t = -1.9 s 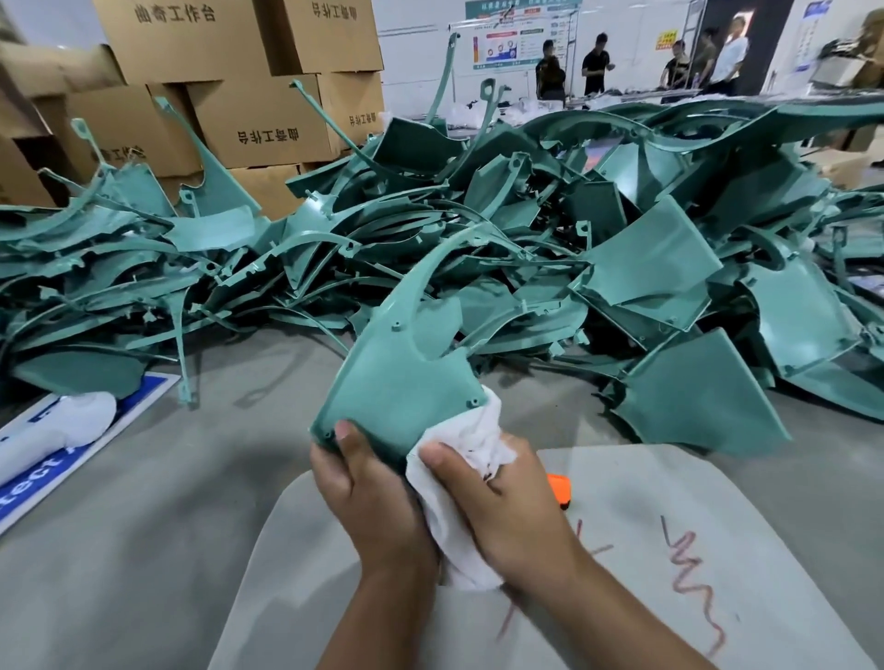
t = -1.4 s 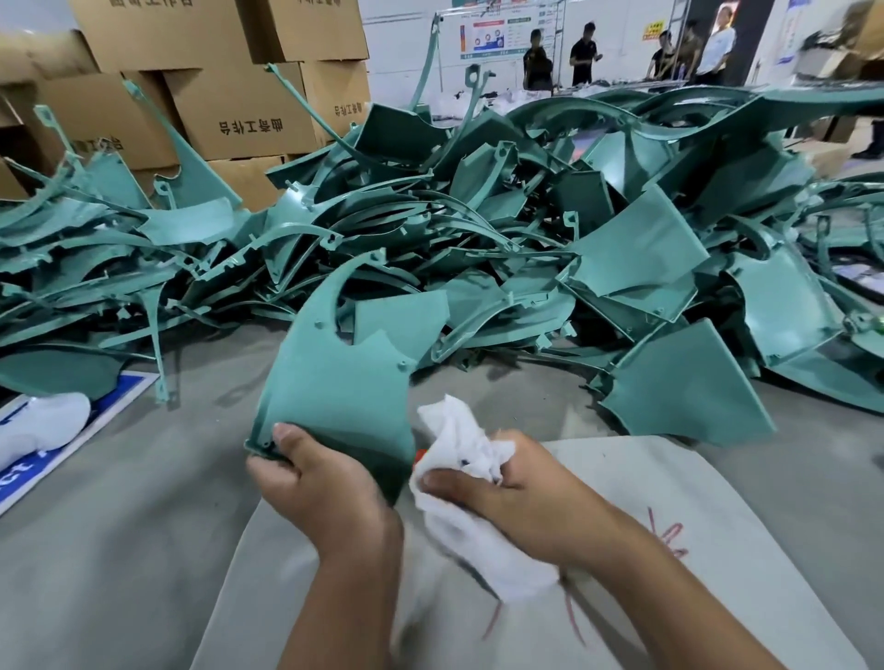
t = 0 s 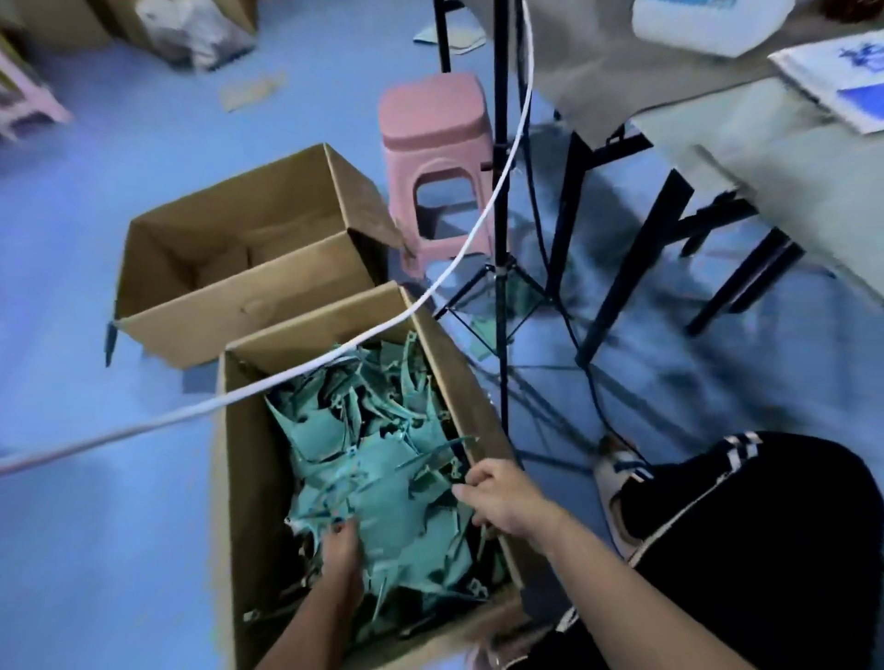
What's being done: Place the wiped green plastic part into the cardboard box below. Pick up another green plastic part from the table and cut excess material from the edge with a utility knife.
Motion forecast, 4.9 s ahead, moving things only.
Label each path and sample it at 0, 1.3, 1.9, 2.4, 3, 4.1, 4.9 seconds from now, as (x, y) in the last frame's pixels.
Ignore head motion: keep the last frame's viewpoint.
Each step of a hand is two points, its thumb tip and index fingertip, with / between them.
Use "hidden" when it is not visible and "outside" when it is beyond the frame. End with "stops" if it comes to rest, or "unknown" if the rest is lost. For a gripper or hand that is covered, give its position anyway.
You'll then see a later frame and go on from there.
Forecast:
left hand: (359, 519)/(366, 522) outside unknown
right hand: (456, 483)/(470, 495) outside unknown

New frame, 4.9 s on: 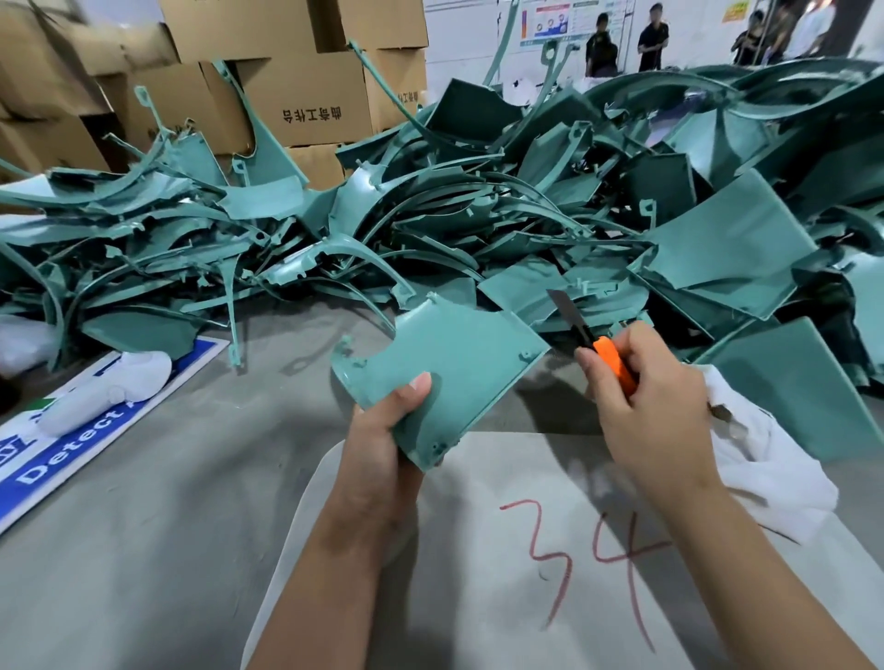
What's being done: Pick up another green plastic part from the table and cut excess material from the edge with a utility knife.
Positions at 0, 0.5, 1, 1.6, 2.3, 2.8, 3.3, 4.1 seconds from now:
green plastic part: (449, 366) (433, 344) (436, 355) (417, 375) (415, 394) (422, 399) (408, 398) (438, 426)
orange utility knife: (610, 362) (480, 447) (583, 370) (572, 371) (520, 431) (518, 420) (499, 441) (531, 427)
left hand: (429, 379)/(428, 347) (415, 363)/(435, 355) (421, 376)/(424, 346) (390, 372)/(389, 349) (389, 356)/(404, 361) (401, 361)/(421, 374) (396, 359)/(410, 360) (425, 375)/(442, 368)
right hand: (578, 352)/(603, 373) (451, 444)/(481, 450) (557, 359)/(575, 380) (549, 362)/(552, 375) (477, 432)/(511, 447) (490, 412)/(510, 433) (462, 439)/(494, 449) (496, 414)/(542, 446)

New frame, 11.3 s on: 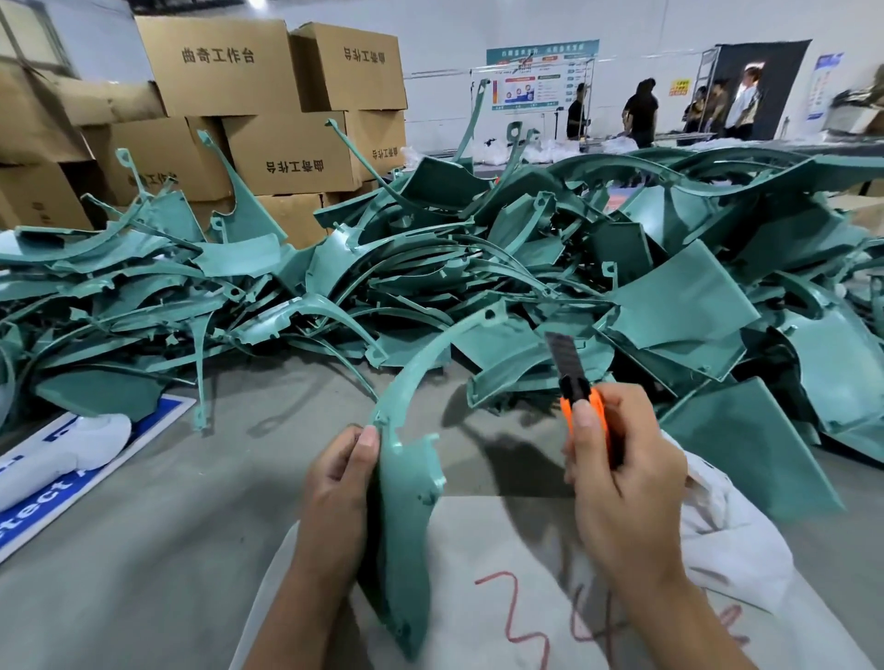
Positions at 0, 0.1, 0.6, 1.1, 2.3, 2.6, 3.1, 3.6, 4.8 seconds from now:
green plastic part: (405, 504) (409, 520) (386, 504) (395, 513) (429, 455) (458, 428) (418, 415) (448, 428) (397, 477)
orange utility knife: (583, 410) (595, 408) (585, 410) (576, 415) (517, 454) (548, 454) (482, 477) (526, 439) (629, 405)
left hand: (381, 432)/(392, 469) (378, 439)/(369, 480) (384, 445)/(388, 473) (392, 451)/(386, 492) (411, 449)/(399, 444) (440, 453)/(435, 418) (405, 435)/(430, 421) (433, 444)/(456, 433) (349, 506)/(360, 475)
right hand: (588, 403)/(579, 420) (598, 400)/(590, 414) (573, 401)/(570, 401) (565, 408)/(565, 395) (472, 465)/(488, 424) (517, 433)/(554, 458) (468, 466)/(478, 495) (503, 441)/(522, 472) (611, 388)/(630, 437)

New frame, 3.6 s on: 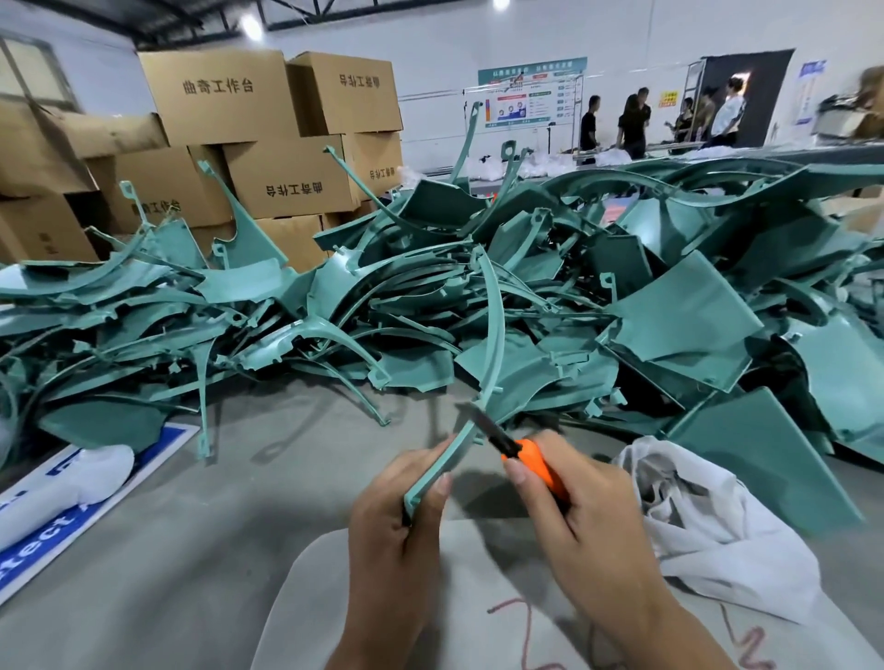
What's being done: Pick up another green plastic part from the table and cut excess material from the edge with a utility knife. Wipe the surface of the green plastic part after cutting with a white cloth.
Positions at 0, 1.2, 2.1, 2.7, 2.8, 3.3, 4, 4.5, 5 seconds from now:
green plastic part: (453, 449) (403, 500) (401, 483) (383, 510) (383, 512) (387, 455) (397, 451) (412, 444) (436, 448)
white cloth: (718, 525) (718, 525) (718, 525) (718, 525) (718, 525) (718, 525) (648, 495) (536, 498) (563, 542)
orange utility knife: (533, 463) (639, 426) (468, 508) (615, 426) (621, 424) (490, 558) (510, 596) stops
left hand: (439, 466)/(461, 454) (355, 532)/(365, 500) (368, 505)/(392, 478) (327, 523)/(332, 517) (324, 521)/(318, 526) (362, 488)/(380, 451) (378, 467)/(397, 434) (394, 459)/(405, 433) (423, 467)/(429, 438)
right hand: (510, 461)/(530, 493) (617, 402)/(638, 452) (476, 482)/(465, 468) (612, 410)/(610, 402) (620, 406)/(619, 396) (484, 498)/(506, 486) (635, 442)/(625, 424) (510, 464)/(500, 436) (499, 494)/(500, 484)

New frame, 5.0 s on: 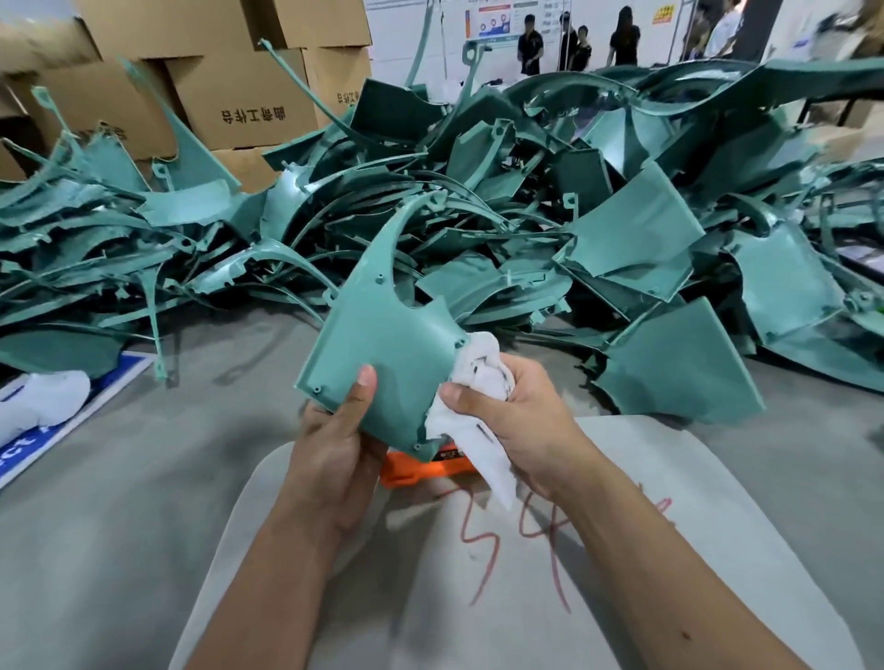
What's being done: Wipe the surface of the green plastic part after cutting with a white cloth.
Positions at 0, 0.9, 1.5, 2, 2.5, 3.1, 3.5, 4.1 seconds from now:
green plastic part: (384, 356) (415, 421) (394, 393) (386, 386) (398, 392) (395, 345) (421, 355) (401, 330)
white cloth: (472, 407) (470, 395) (468, 368) (457, 390) (435, 373) (420, 371) (479, 364) (435, 393)
left hand: (369, 371)/(380, 349) (404, 411)/(411, 393) (382, 383)/(380, 364) (368, 378)/(366, 359) (387, 380)/(379, 366) (390, 375)/(385, 349) (422, 395)/(424, 382) (408, 367)/(408, 340)
right hand: (442, 394)/(445, 386) (459, 371)/(488, 401) (480, 338)/(496, 386) (441, 395)/(479, 409) (471, 349)/(502, 390) (485, 333)/(462, 349) (530, 322)/(508, 351) (461, 349)/(449, 366)

